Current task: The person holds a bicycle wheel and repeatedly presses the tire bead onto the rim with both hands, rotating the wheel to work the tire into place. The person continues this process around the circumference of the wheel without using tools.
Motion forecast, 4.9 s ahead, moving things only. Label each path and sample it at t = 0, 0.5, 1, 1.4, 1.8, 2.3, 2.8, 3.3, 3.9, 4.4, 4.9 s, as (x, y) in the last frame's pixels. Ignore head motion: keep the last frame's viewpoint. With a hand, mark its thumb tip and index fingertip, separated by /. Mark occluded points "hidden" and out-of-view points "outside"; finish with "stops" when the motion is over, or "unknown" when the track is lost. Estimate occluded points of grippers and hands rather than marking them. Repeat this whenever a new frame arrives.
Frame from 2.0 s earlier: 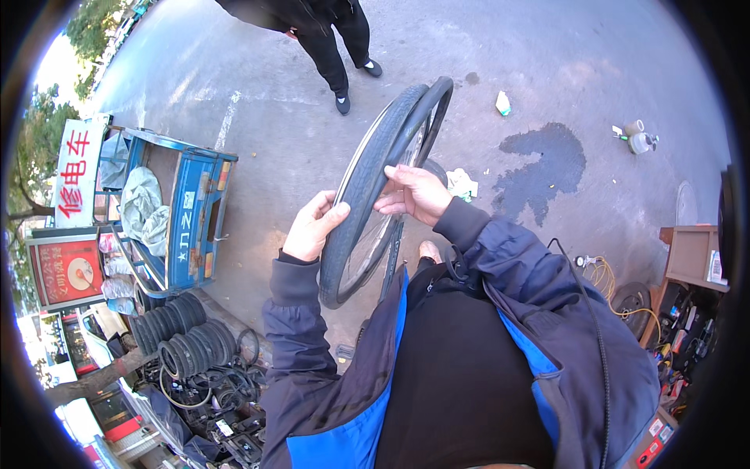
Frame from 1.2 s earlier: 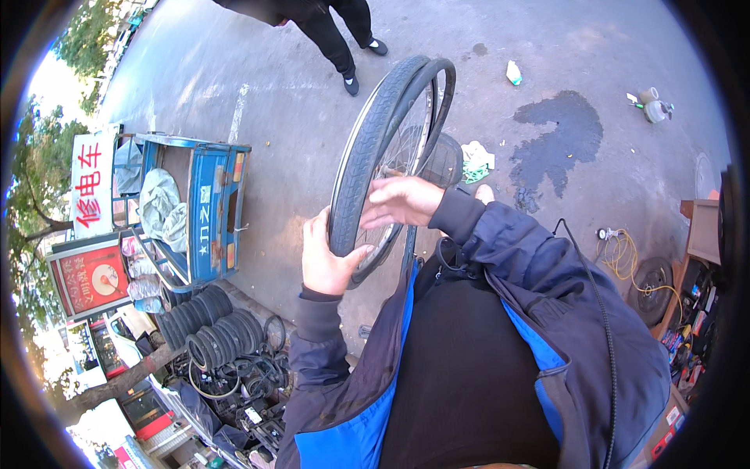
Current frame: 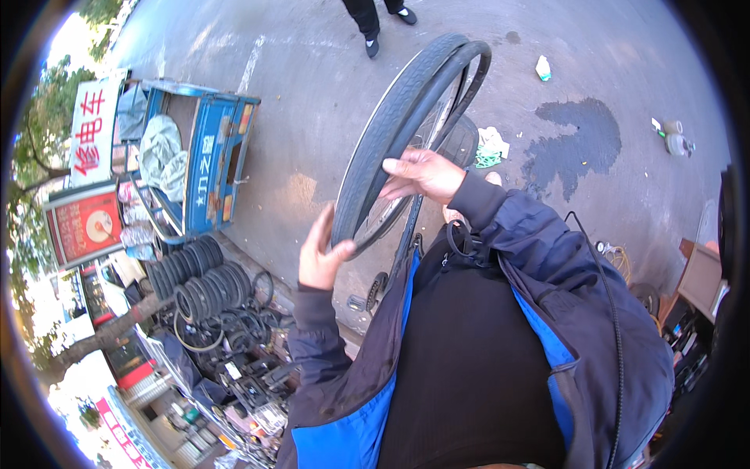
black inner tube: (434, 96) (457, 69) (464, 66) (467, 69) (468, 74) (468, 72) (436, 90) (455, 71) (457, 88) (459, 76) (461, 75)
left hand: (354, 246)/(329, 208) (359, 157)/(369, 150) (379, 195)/(359, 159) (358, 230)/(337, 206) (347, 230)/(341, 210) (353, 224)/(342, 210) (359, 254)/(344, 226) (358, 178)/(364, 170) (350, 184)/(357, 183) (344, 199)/(361, 198) (344, 215)/(351, 213)
right hand: (387, 161)/(376, 172) (391, 144)/(381, 153) (407, 156)/(376, 161) (378, 193)/(355, 191) (386, 179)/(374, 176) (429, 95)/(406, 106) (376, 188)/(370, 188) (390, 157)/(380, 167) (388, 170)/(359, 181) (379, 231)/(359, 222) (379, 241)/(367, 231)

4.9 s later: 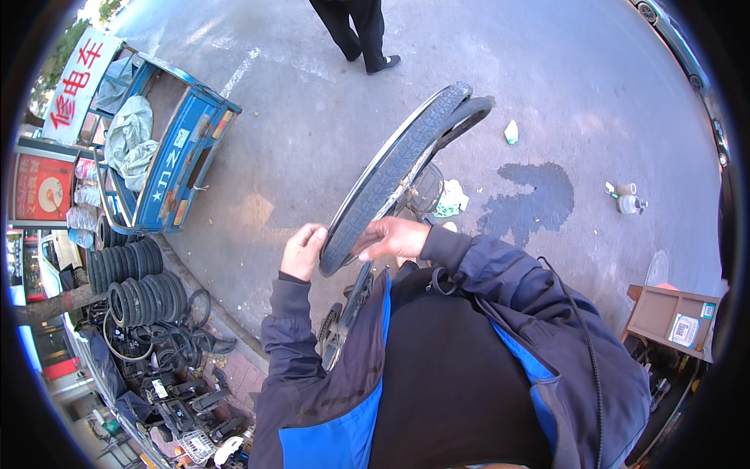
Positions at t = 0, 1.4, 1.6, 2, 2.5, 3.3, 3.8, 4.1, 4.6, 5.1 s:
black inner tube: (464, 117) (457, 126) (463, 126) (474, 131) (466, 138) (436, 123) (406, 183) (401, 186) (378, 199) (363, 225)
left hand: (323, 230)/(328, 230) (339, 259)/(327, 243) (341, 261)/(323, 249) (326, 262)/(317, 252) (348, 230)/(330, 210) (360, 231)/(330, 201) (327, 270)/(312, 238) (344, 222)/(334, 198) (315, 252)/(311, 234) (351, 178)/(360, 185)
right hand: (361, 257)/(347, 248) (430, 132)/(409, 137) (427, 136)/(405, 141) (418, 152)/(399, 161) (393, 169)/(379, 175) (359, 270)/(363, 260) (431, 195)/(423, 193) (433, 154)/(417, 155) (377, 205)/(370, 193) (389, 187)/(391, 178)

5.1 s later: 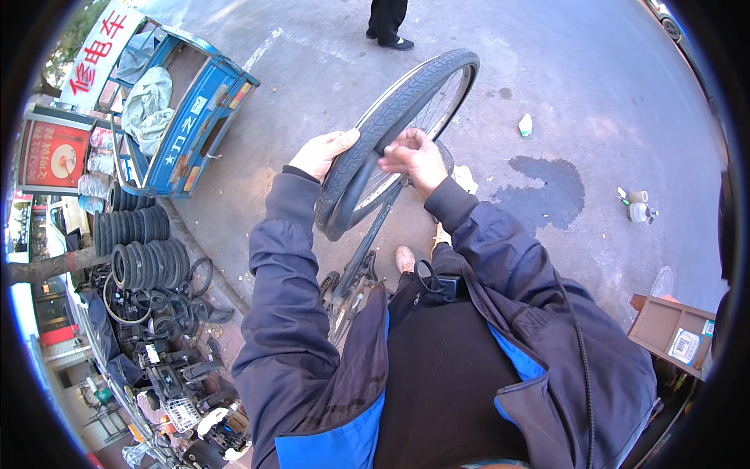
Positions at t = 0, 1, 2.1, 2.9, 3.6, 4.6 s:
bicycle wheel with black tire: (396, 135) (387, 137) (399, 127) (386, 143) stops
black inner tube: (363, 182) (365, 204) (362, 201) (362, 200) (363, 209) (364, 213)
left hand: (354, 129)/(363, 140) (367, 138)/(363, 146) (357, 143)/(359, 149) (347, 225)/(318, 197) (348, 218)/(322, 193) (347, 224)/(315, 199)
right hand: (391, 145)/(394, 138) (405, 109)/(396, 104) (454, 76)/(440, 76) (372, 186)/(369, 174) (377, 170)/(372, 156) (385, 162)/(374, 146)

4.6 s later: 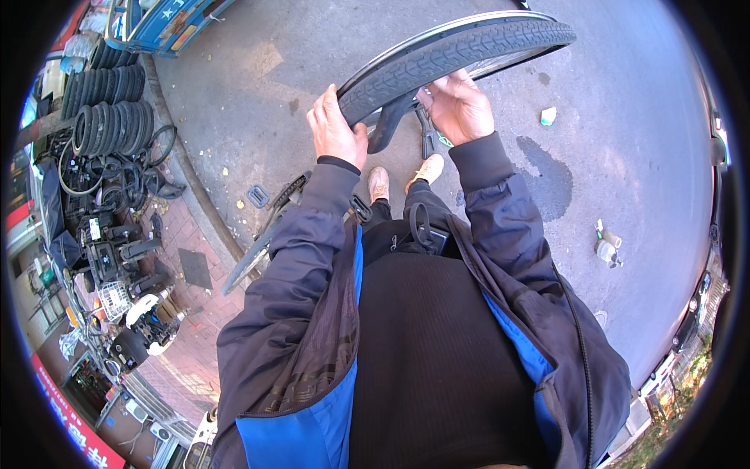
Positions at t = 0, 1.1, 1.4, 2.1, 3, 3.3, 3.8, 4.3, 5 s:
bicycle wheel with black tire: (445, 63) (403, 75) (399, 75) (381, 94) (415, 104) (429, 111) (411, 87) (430, 70) (466, 53)
black inner tube: (389, 122) (362, 121) (357, 123) hidden hidden hidden hidden hidden hidden
left hand: (354, 126)/(331, 85) (342, 132)/(317, 101) (335, 135)/(317, 104) (335, 134)/(324, 114) (318, 129)/(321, 121) (318, 125)/(318, 118) (329, 130)/(319, 109) (329, 126)/(321, 103) (383, 88)/(377, 51)
right hand: (441, 79)/(436, 56) (346, 117)/(339, 104) (375, 138)/(365, 124) (351, 147)/(339, 134) (373, 143)/(367, 130) (384, 131)/(385, 123) (374, 165)/(370, 150) (406, 149)/(398, 131) (507, 42)/(495, 11)

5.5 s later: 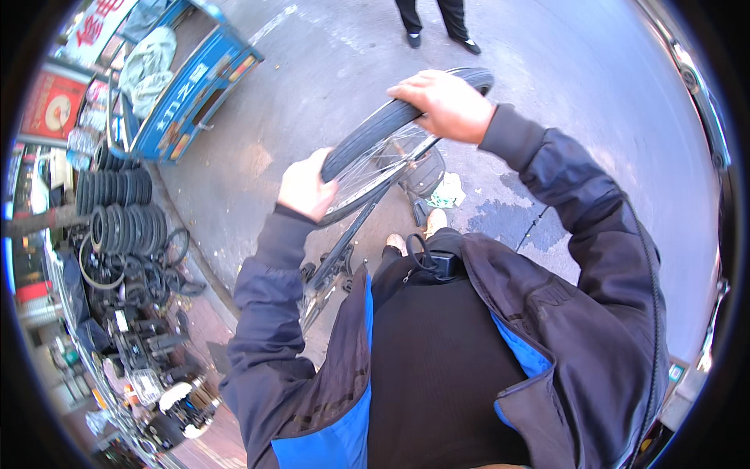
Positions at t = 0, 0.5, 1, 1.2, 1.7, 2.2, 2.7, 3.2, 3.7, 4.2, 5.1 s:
bicycle wheel with black tire: (393, 143) (426, 127) (408, 137) (403, 141) (410, 131) (437, 113) (419, 127) (398, 141) (404, 135) stops
left hand: (332, 177)/(331, 151) (372, 147)/(361, 112) (374, 133)/(366, 117) (374, 131)/(362, 122) (401, 117)/(384, 101) (441, 87)/(426, 71) (433, 90)/(422, 68) (315, 221)/(296, 195) (376, 151)/(361, 126) (382, 156)/(347, 113) (338, 178)/(327, 150)
right hand: (421, 117)/(397, 90) (436, 100)/(425, 81) (428, 96)/(419, 74) (430, 92)/(419, 68) (440, 92)/(426, 67) (465, 77)/(458, 69) (473, 81)/(464, 63) (474, 83)/(470, 70) (482, 93)/(473, 70) (483, 84)/(476, 71) (462, 88)/(456, 69)

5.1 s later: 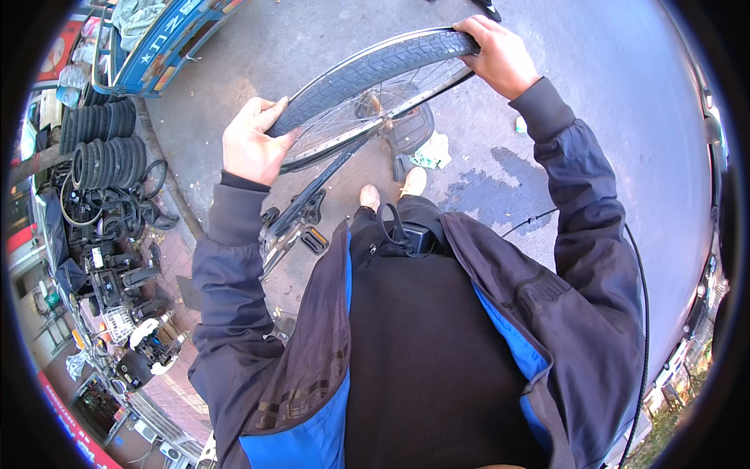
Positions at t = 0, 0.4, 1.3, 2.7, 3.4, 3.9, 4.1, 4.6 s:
bicycle wheel with black tire: (375, 96) (369, 101) (362, 101) (346, 118) (339, 118) (337, 118) (343, 105) (379, 91)
left hand: (294, 133)/(286, 102) (293, 157)/(268, 118) (278, 155)/(262, 134) (275, 149)/(268, 130) (280, 165)/(272, 155) (284, 170)/(275, 145) (317, 145)/(296, 104) (324, 120)/(319, 88)
right hand: (460, 52)/(457, 29) (466, 41)/(466, 30) (458, 64)/(451, 24) (398, 81)/(380, 55) (402, 85)/(374, 56) (400, 75)/(377, 59) (399, 76)/(385, 56) (413, 85)/(406, 84)

